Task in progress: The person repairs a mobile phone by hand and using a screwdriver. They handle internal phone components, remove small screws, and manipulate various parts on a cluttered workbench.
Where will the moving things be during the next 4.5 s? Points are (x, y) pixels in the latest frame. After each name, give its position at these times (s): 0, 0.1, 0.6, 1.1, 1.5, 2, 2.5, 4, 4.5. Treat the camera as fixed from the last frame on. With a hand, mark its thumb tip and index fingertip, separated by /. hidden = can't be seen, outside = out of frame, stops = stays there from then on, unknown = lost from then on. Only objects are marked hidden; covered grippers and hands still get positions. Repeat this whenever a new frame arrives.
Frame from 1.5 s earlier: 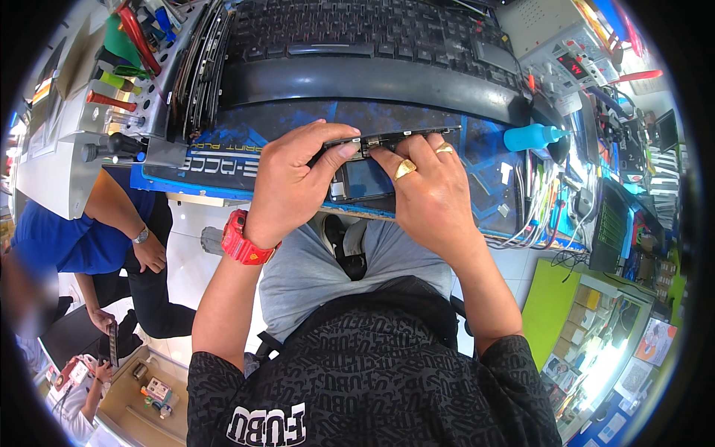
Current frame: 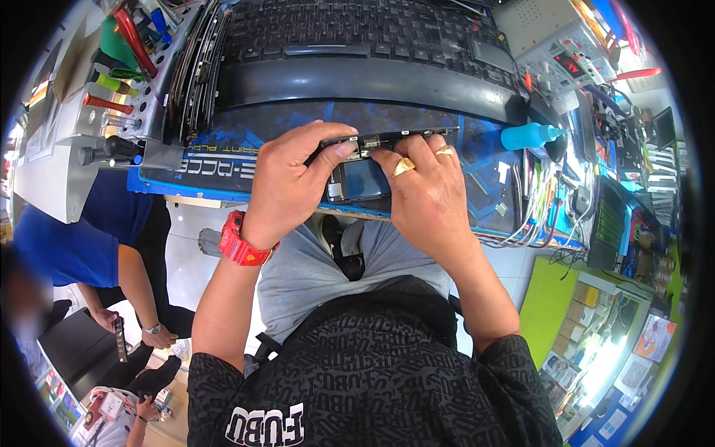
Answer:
right hand: (399, 176)/(380, 155) (398, 176)/(378, 153) (395, 174)/(373, 154) (395, 174)/(376, 156) (401, 171)/(379, 152) (398, 173)/(376, 153) (395, 173)/(376, 156) (378, 184)/(380, 172) (394, 177)/(376, 153)

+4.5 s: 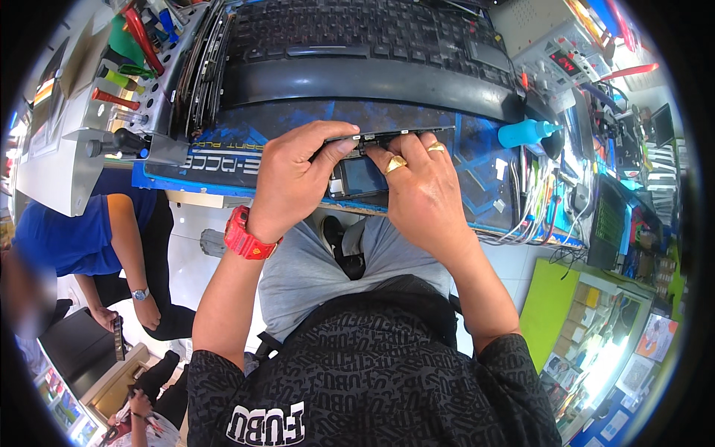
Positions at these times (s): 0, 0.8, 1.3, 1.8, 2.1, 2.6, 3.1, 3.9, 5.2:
opened phone body with blue battery: (366, 175) (366, 175) (366, 175) (366, 175) (366, 175) (366, 175) (366, 175) (385, 165) (383, 171)
left hand: (348, 145)/(353, 129) (351, 146)/(355, 130) (346, 144)/(352, 129) (349, 143)/(352, 128) (348, 141)/(352, 127) (348, 142)/(351, 128) (348, 142)/(351, 127) (340, 143)/(340, 128) (340, 140)/(339, 127)
right hand: (394, 174)/(376, 150) (380, 179)/(370, 155) (396, 173)/(379, 149) (385, 178)/(374, 155) (387, 175)/(373, 150) (396, 175)/(378, 151) (391, 176)/(376, 154) (399, 206)/(387, 178) (429, 179)/(426, 160)

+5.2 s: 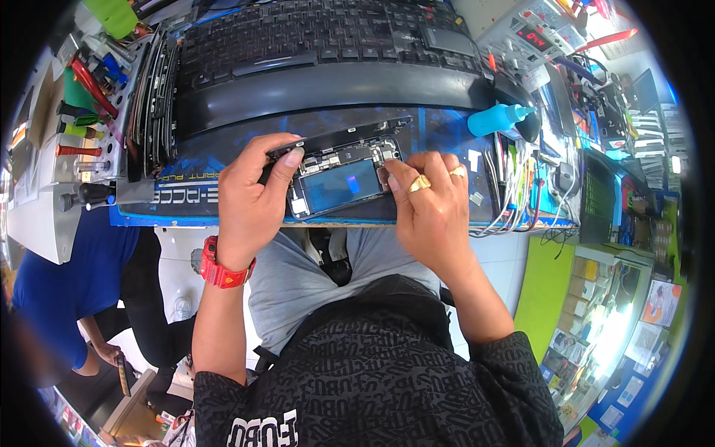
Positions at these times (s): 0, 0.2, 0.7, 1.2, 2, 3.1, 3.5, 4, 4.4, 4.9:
left hand: (297, 155)/(295, 141) (298, 157)/(299, 143) (296, 155)/(292, 144) (295, 156)/(294, 145) (300, 161)/(298, 143) (312, 158)/(312, 140) (314, 156)/(315, 141) (315, 156)/(317, 142) (315, 156)/(318, 142) (312, 155)/(311, 134)
right hand: (397, 182)/(391, 163) (398, 170)/(388, 150) (393, 165)/(386, 150) (394, 166)/(383, 152) (394, 167)/(384, 150) (391, 175)/(382, 153) (393, 177)/(384, 153) (400, 176)/(382, 152) (399, 174)/(381, 152) (394, 178)/(381, 151)

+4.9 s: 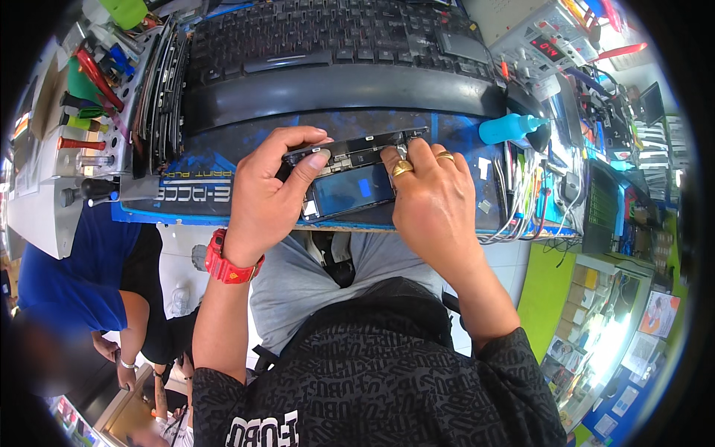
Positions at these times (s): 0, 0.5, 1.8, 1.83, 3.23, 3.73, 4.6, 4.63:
black phone screen assembly: (355, 145) (353, 144) (368, 147) (365, 147) (366, 128) (369, 130) (365, 148) (364, 149)
left hand: (324, 157)/(323, 135) (324, 155)/(322, 136) (330, 158)/(332, 144) (330, 157)/(332, 144) (367, 138)/(361, 126) (366, 142)/(361, 129) (327, 159)/(328, 147) (327, 159)/(328, 147)
right hand: (404, 183)/(392, 155) (376, 198)/(354, 174) (373, 197)/(357, 173) (373, 196)/(357, 173) (383, 162)/(381, 138) (386, 164)/(386, 136) (358, 195)/(355, 178) (358, 195)/(354, 178)

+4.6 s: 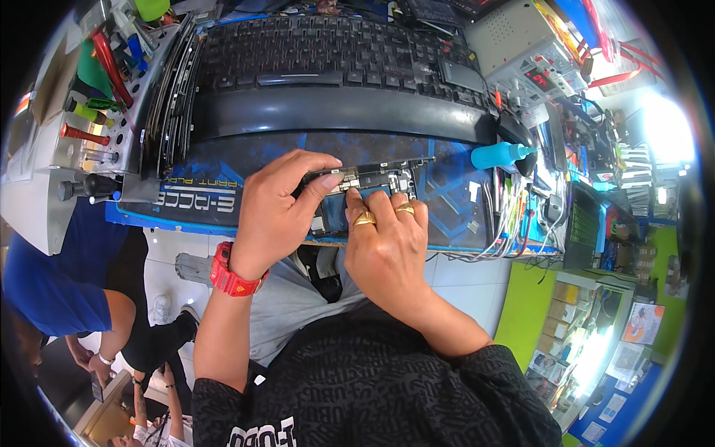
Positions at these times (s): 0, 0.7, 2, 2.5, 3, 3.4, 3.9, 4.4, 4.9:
opened phone body with blue battery: (349, 203) (349, 203) (349, 203) (349, 203) (349, 203) (349, 203) (349, 203) (359, 204) (364, 192)
left hand: (332, 177)/(333, 165) (339, 177)/(336, 164) (340, 179)/(339, 166) (339, 175)/(336, 159) (324, 170)/(327, 132) (327, 208)/(329, 136) (333, 208)/(331, 137) (312, 194)/(331, 127) (349, 207)/(356, 129)
right hand: (357, 212)/(355, 195) (367, 217)/(358, 189) (370, 221)/(363, 194) (369, 219)/(358, 191) (364, 238)/(359, 210) (357, 220)/(357, 187) (361, 233)/(360, 204) (356, 245)/(343, 215) (357, 227)/(351, 207)

